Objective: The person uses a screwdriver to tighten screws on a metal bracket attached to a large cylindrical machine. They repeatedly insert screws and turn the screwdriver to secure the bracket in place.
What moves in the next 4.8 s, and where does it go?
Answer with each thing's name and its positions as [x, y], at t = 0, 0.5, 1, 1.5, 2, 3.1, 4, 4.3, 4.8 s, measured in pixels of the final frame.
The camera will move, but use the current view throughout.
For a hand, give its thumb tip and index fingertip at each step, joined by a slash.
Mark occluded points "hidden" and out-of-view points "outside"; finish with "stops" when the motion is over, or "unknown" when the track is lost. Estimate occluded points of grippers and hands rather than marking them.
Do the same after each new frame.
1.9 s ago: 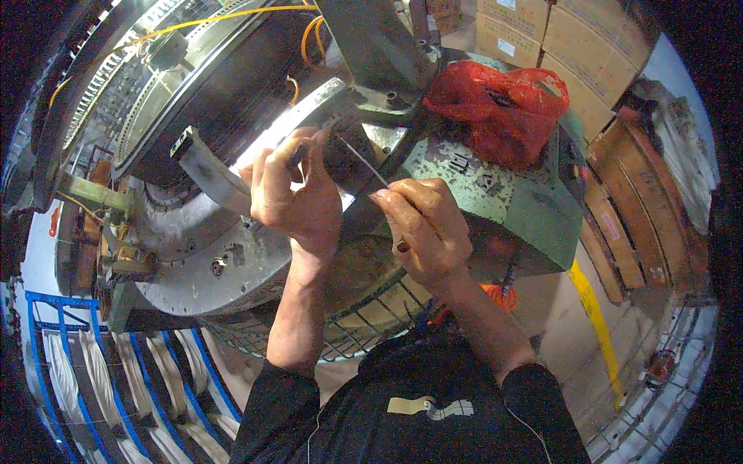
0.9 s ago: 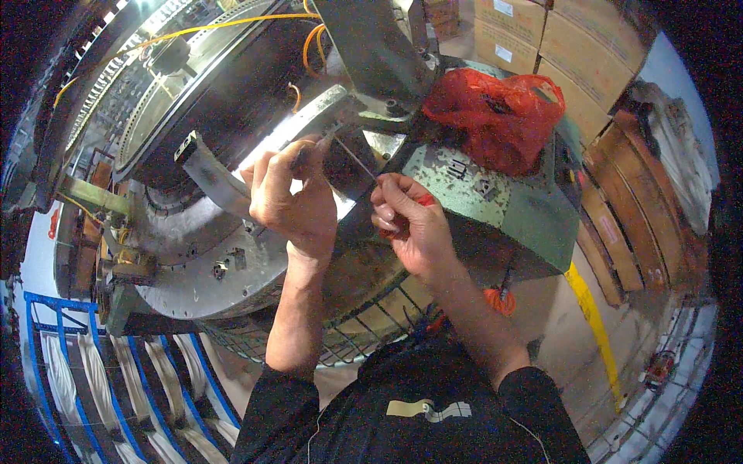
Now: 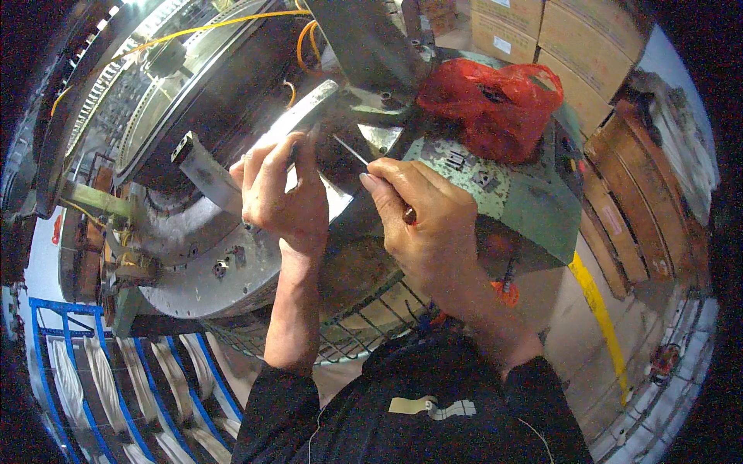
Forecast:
red T-handle screwdriver: [369, 166] [375, 176] [387, 183] [389, 182] [386, 176] [392, 176] [386, 177] [373, 163] [385, 172]
left hand: [306, 139]/[299, 139] [360, 189]/[355, 155] [370, 166]/[369, 155] [375, 166]/[379, 155] [376, 166]/[379, 149] [380, 165]/[381, 151] [338, 130]/[276, 92] [344, 126]/[283, 95] [342, 125]/[280, 96]
right hand: [368, 181]/[374, 168] [356, 189]/[372, 167] [408, 256]/[421, 213] [398, 267]/[403, 234] [406, 265]/[410, 239] [433, 229]/[421, 203] [410, 214]/[417, 169] [384, 200]/[376, 159] [375, 192]/[375, 173]

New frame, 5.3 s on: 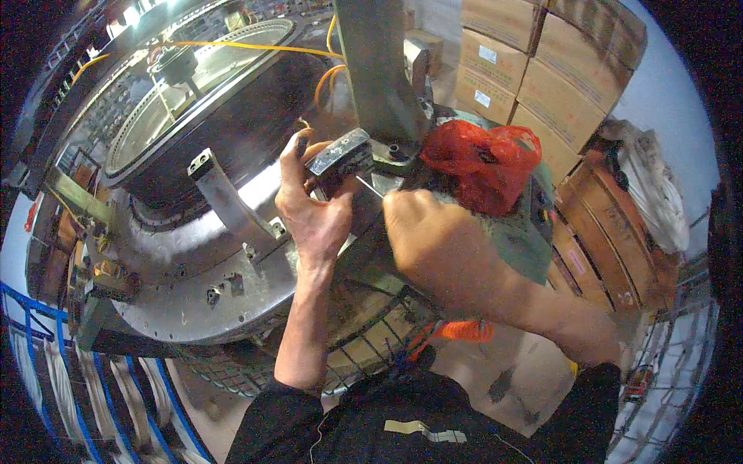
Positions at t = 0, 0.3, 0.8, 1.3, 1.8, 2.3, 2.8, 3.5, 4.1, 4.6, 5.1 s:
red T-handle screwdriver: [382, 197] [385, 208] [395, 214] [397, 214] [377, 197] [391, 210] [392, 218] [403, 242] [478, 154] [499, 126] [492, 142]
left hand: [354, 172]/[311, 132] [355, 174]/[311, 136] [353, 176]/[310, 138] [348, 176]/[308, 138] [349, 175]/[308, 135] [343, 180]/[302, 139] [343, 180]/[297, 139] [351, 171]/[302, 130] [356, 159]/[302, 125] [228, 279]/[215, 266] [296, 259]/[301, 236]
right hand: [408, 239]/[397, 208] [384, 239]/[382, 211] [382, 228]/[379, 209] [382, 220]/[367, 209] [386, 223]/[385, 194] [397, 201]/[411, 247] [389, 220]/[411, 256] [372, 298]/[415, 300] [504, 149]/[504, 146] [488, 143]/[487, 142] [483, 153]/[481, 142]

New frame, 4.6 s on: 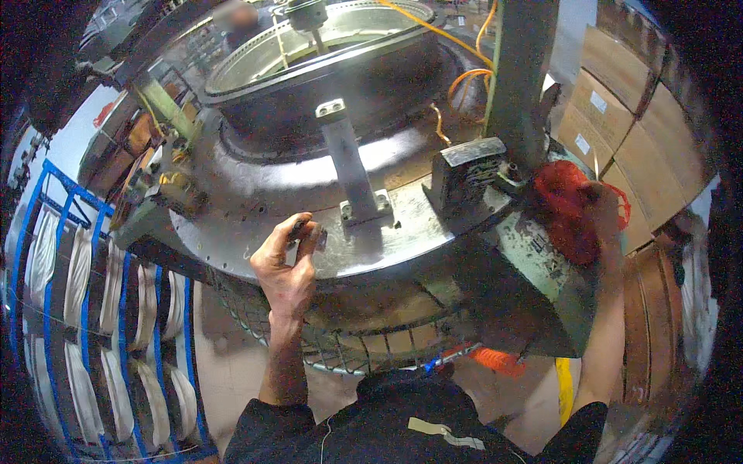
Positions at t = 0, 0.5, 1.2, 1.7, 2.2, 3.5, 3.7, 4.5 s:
red T-handle screwdriver: [598, 180] [591, 193] [570, 224] [572, 239] [567, 241] [562, 246] [564, 244] [582, 256]
small metal cam piece: hidden hidden hidden [546, 246] [541, 250] [532, 257] stops
small screw: hidden hidden [504, 256] [532, 246] [539, 254] hidden hidden hidden
left hand: [314, 231]/[307, 214] [388, 236]/[402, 215] [493, 259]/[489, 234] [522, 250]/[512, 231] [530, 257]/[525, 243] [530, 264]/[527, 242] [529, 268]/[526, 244] [533, 272]/[529, 246]
right hand: [583, 192]/[583, 190] [584, 201]/[586, 190] [563, 224]/[554, 234] [560, 236]/[549, 258] [555, 240]/[540, 254] [544, 249]/[536, 253] [542, 249]/[536, 252] [548, 264]/[549, 258]

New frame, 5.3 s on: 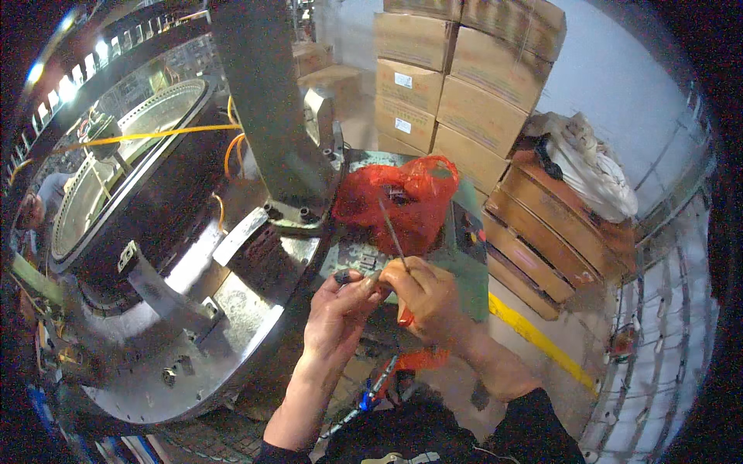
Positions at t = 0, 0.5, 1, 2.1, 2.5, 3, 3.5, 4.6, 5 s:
red T-handle screwdriver: [401, 253] [412, 219] [454, 188] [446, 194] [447, 197] [443, 205] [440, 221] [452, 222] [477, 217]
small metal cam piece: hidden hidden hidden hidden [414, 213] [419, 236] [410, 256] [397, 227] [376, 154]
left hand: [362, 283]/[357, 274] [408, 231]/[397, 225] [359, 153]/[351, 145] [379, 203]/[380, 184] [404, 224]/[390, 200] [411, 253]/[397, 225] [402, 258]/[387, 242] [384, 225]/[372, 213] [371, 150]/[365, 143]
right hand: [391, 296]/[385, 273] [428, 255]/[424, 234] [450, 210]/[444, 197] [439, 220]/[435, 209] [439, 221]/[434, 212] [428, 238]/[422, 227] [420, 253]/[414, 243] [429, 257]/[427, 249] [457, 245]/[456, 240]

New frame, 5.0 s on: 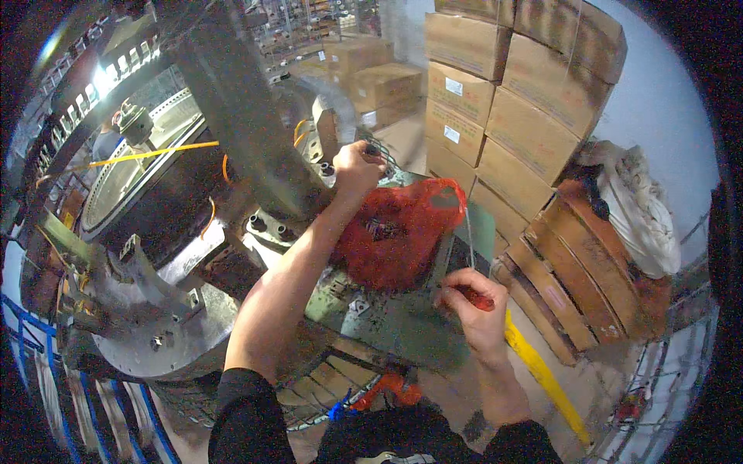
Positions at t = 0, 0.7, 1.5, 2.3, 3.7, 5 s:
red T-handle screwdriver: [472, 262] [473, 247] [471, 252] [448, 254] [478, 275] [415, 295]
small metal cam piece: hidden hidden [376, 219] [377, 251] hidden [356, 322]
left hand: [381, 165]/[376, 157] [362, 223]/[368, 207] [371, 211]/[361, 194] [372, 240]/[371, 221] [388, 216]/[390, 205] [337, 319]/[340, 302]
right hand: [442, 290]/[441, 285] [451, 277]/[450, 272] [449, 279]/[448, 273] [419, 285]/[418, 278] [452, 280]/[451, 269] [385, 318]/[384, 313]

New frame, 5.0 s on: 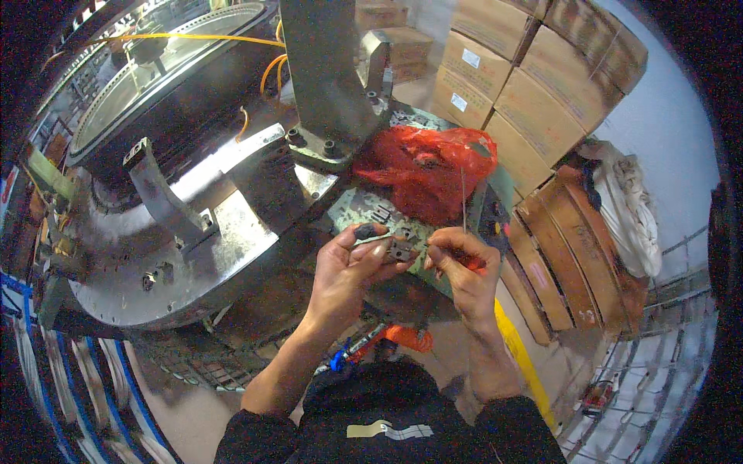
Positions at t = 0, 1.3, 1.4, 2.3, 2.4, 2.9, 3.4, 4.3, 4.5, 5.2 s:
red T-handle screwdriver: [464, 226] [464, 214] [464, 226] [461, 257] [465, 231] [512, 226] [513, 213] [506, 208] [509, 199] [481, 209]
small metal cam piece: hidden hidden hidden hidden hidden hidden hidden hidden [440, 177] [440, 216]
left hand: [382, 245]/[384, 229] [398, 231]/[396, 220] [398, 236]/[393, 222] [123, 262]/[113, 253] [188, 254]/[179, 244] [394, 144]/[403, 139] [387, 138]/[391, 121] [408, 156]/[408, 135] [430, 173]/[427, 146] [439, 208]/[440, 184]
right hand: [431, 248]/[431, 243] [433, 239]/[433, 232] [437, 239]/[435, 233] [433, 263]/[430, 255] [434, 263]/[433, 257] [486, 252]/[487, 246] [492, 237]/[493, 233] [486, 234]/[486, 228] [485, 225]/[486, 217] [449, 226]/[451, 214]

